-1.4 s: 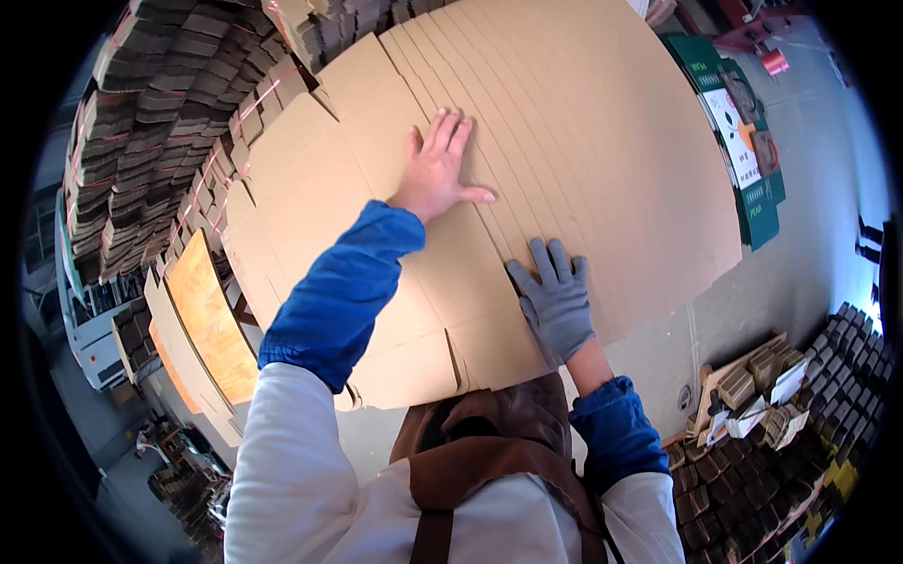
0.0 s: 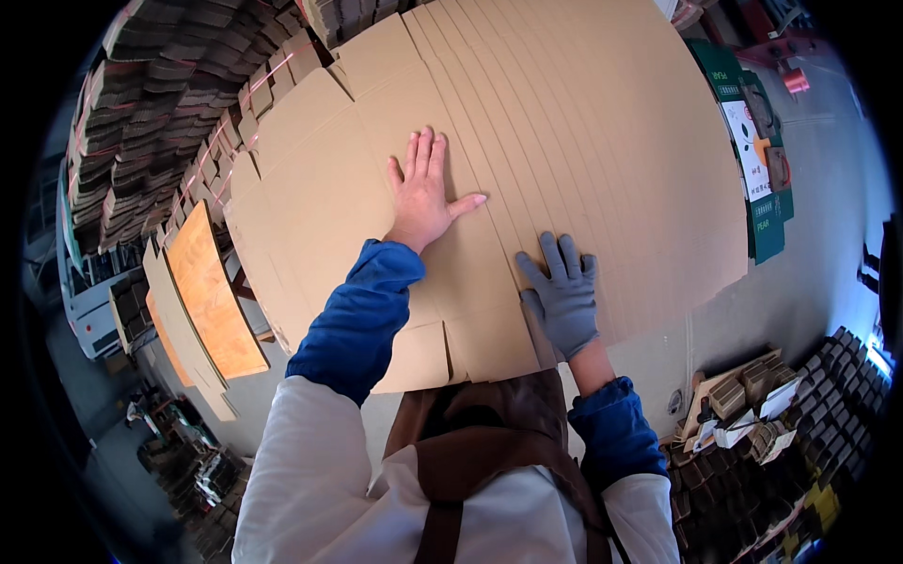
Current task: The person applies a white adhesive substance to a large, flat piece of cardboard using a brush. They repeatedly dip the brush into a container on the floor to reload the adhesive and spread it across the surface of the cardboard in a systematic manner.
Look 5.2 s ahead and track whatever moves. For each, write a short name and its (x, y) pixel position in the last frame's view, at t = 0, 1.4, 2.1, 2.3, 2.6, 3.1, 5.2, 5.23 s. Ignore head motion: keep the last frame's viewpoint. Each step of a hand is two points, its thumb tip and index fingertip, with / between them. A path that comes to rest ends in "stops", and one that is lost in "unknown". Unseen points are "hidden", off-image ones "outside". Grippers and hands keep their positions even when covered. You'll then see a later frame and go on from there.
fanned stack of brown cardboard sheets: (487, 183) (492, 167) (521, 158) stops
left hand: (482, 201)/(437, 135) (473, 206)/(443, 136) (451, 221)/(425, 142) (449, 221)/(425, 143) (447, 222)/(422, 143) (432, 192)/(413, 122) (385, 271)/(383, 280) (385, 271)/(383, 279)
right hand: (527, 294)/(523, 257) (515, 296)/(522, 253) (605, 225)/(610, 185) (623, 216)/(630, 177) (623, 219)/(631, 180) (723, 308)/(739, 300) (468, 370)/(468, 370) (466, 367)/(465, 367)

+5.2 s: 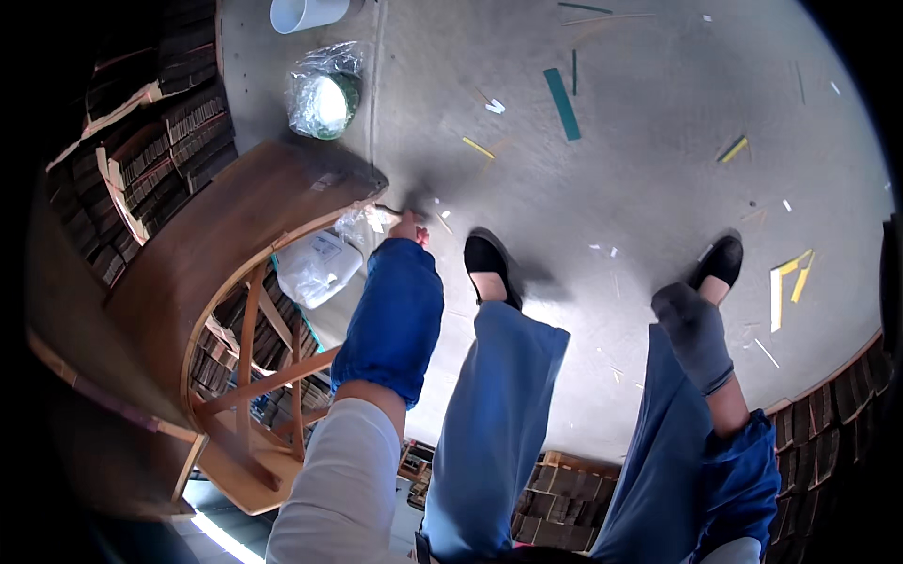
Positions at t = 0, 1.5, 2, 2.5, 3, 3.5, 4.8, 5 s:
wooden-handled paintbrush: (388, 213) (589, 250) (609, 243) (638, 314) (671, 445) hidden hidden hidden
crumpled clear plastic wrapper: (361, 223) (444, 231) (375, 245) (363, 246) stops
green plastic-lined glue container: (325, 103) (325, 103) (325, 103) (333, 116) (404, 190) (797, 468) hidden hidden
left hand: (402, 212)/(413, 226) (385, 236)/(382, 235) (351, 263)/(352, 268) (307, 111)/(303, 106) (401, 201)/(395, 205) (745, 439)/(721, 408) unknown
right hand: (657, 306)/(655, 304) (638, 245)/(633, 255) (641, 259)/(641, 262) (670, 337)/(671, 332) (678, 485)/(675, 468) unknown

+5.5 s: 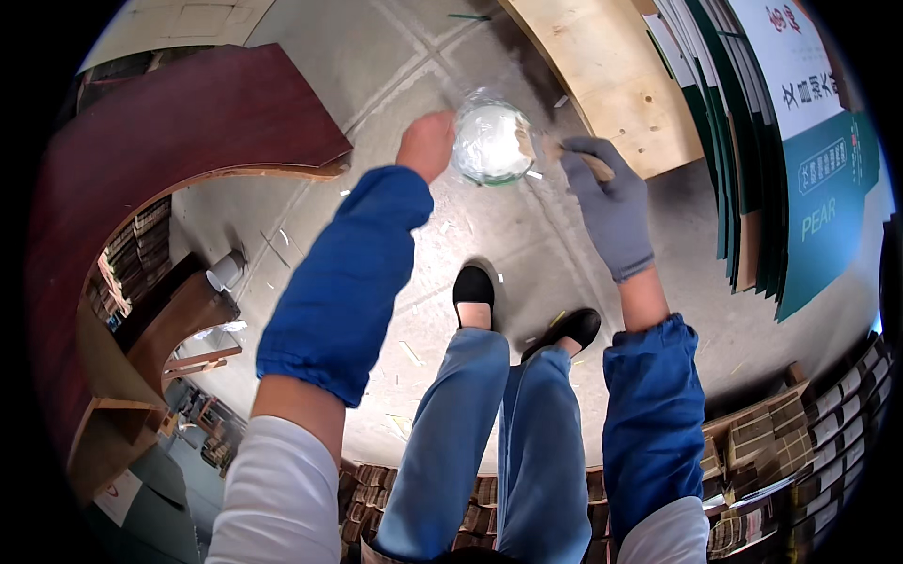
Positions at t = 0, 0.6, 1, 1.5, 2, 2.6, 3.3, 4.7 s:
wooden-handled paintbrush: (556, 149) (492, 160) (490, 143) (500, 145) (497, 141) (490, 161) (578, 305) hidden
green plastic-lined glue container: (492, 144) (493, 120) stops
left hand: (454, 126)/(455, 119) (423, 133)/(420, 129) (450, 158)/(463, 158) (444, 163)/(462, 164) (424, 171)/(443, 168) (469, 194)/(477, 190) (406, 309)/(411, 316) (73, 381)/(55, 362)
right hand: (569, 161)/(569, 153) (492, 184)/(486, 167) (490, 172)/(482, 156) (498, 154)/(498, 140) (544, 127)/(524, 133) (551, 158)/(528, 156) (657, 318)/(621, 302) unknown

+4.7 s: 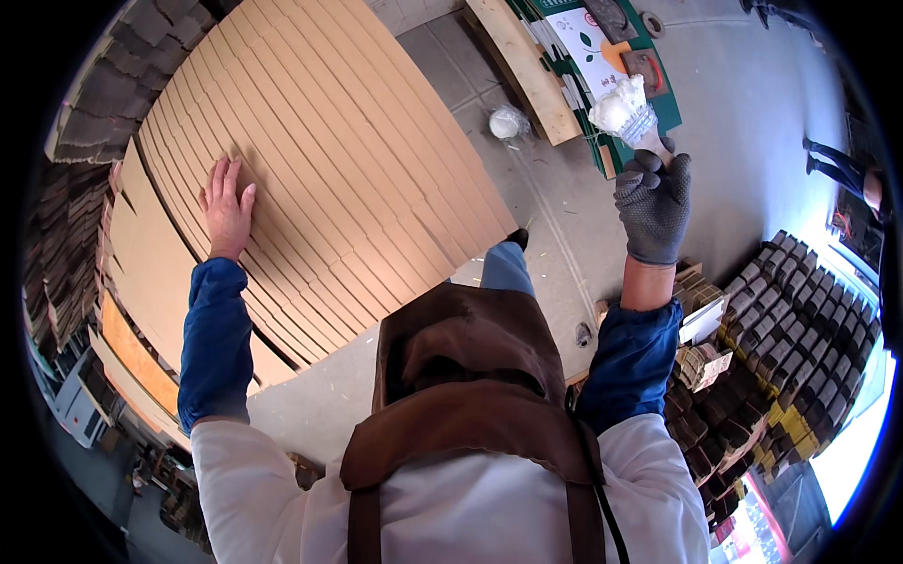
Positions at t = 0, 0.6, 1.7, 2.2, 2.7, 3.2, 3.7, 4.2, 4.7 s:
wooden-handled paintbrush: (639, 127) (593, 82) (446, 68) (290, 70) (259, 54) (263, 52) outside (303, 43) (344, 29)
left hand: (249, 185)/(238, 158) (247, 180)/(232, 154) (270, 191)/(247, 161) (267, 191)/(251, 163) unknown
right hand: (686, 162)/(666, 139) (655, 108)/(630, 90) (523, 39)/(481, 46) (305, 40)/(304, 48) (257, 44)/(266, 46) (261, 39)/(269, 43) outside (311, 62)/(312, 60) (351, 59)/(347, 49)

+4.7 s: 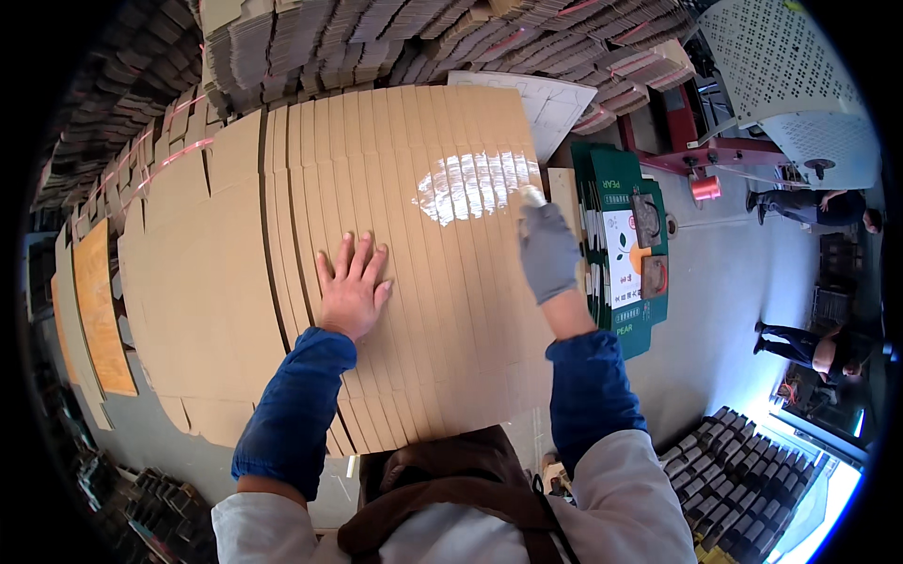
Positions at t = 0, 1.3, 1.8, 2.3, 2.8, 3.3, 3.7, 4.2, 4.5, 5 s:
wooden-handled paintbrush: (535, 199) (493, 322) (528, 352) (564, 348) (539, 317) (551, 277) (560, 228) (550, 179) (546, 159) (555, 149)
right hand: (527, 228)/(528, 216) (499, 340)/(501, 333) (529, 365)/(533, 358) (563, 357)/(567, 347) (543, 325)/(547, 316) (557, 281)/(557, 274) (565, 233)/(565, 227) (551, 179)/(551, 177) (550, 153)/(549, 153) (557, 149)/(554, 147)

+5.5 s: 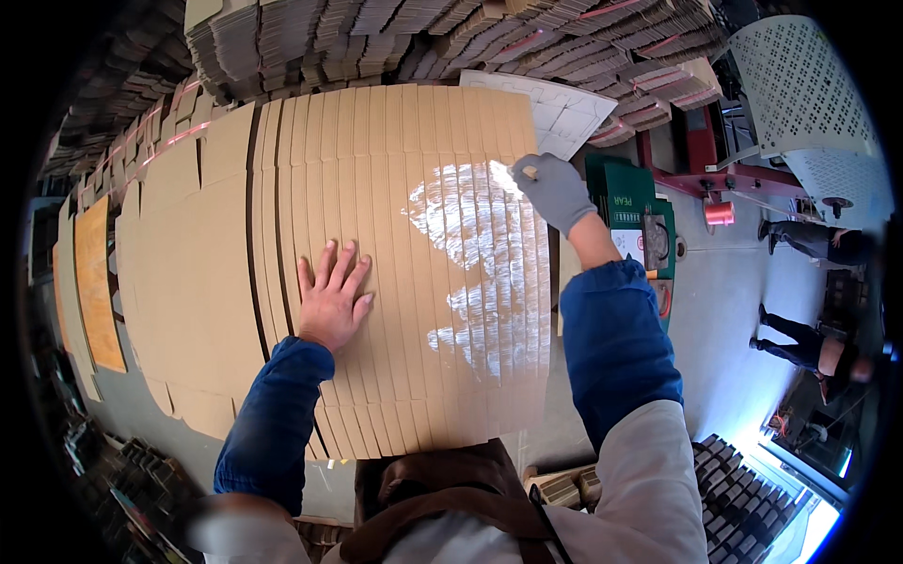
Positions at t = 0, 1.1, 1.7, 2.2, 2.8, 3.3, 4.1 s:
wooden-handled paintbrush: (514, 176) (595, 288) (486, 335) (408, 298) (415, 213) (478, 354) (480, 394)
left hand: (365, 297)/(364, 259) (353, 283)/(354, 246) (302, 340)/(287, 300) (300, 344)/(285, 304) (302, 350)/(286, 309) (303, 344)/(288, 304) (299, 339)/(285, 299)
right hand: (517, 173)/(519, 172) (593, 291)/(596, 279) (480, 353)/(485, 340) (411, 319)/(414, 308) (415, 224)/(421, 217) (476, 369)/(478, 355) (474, 426)/(470, 418)

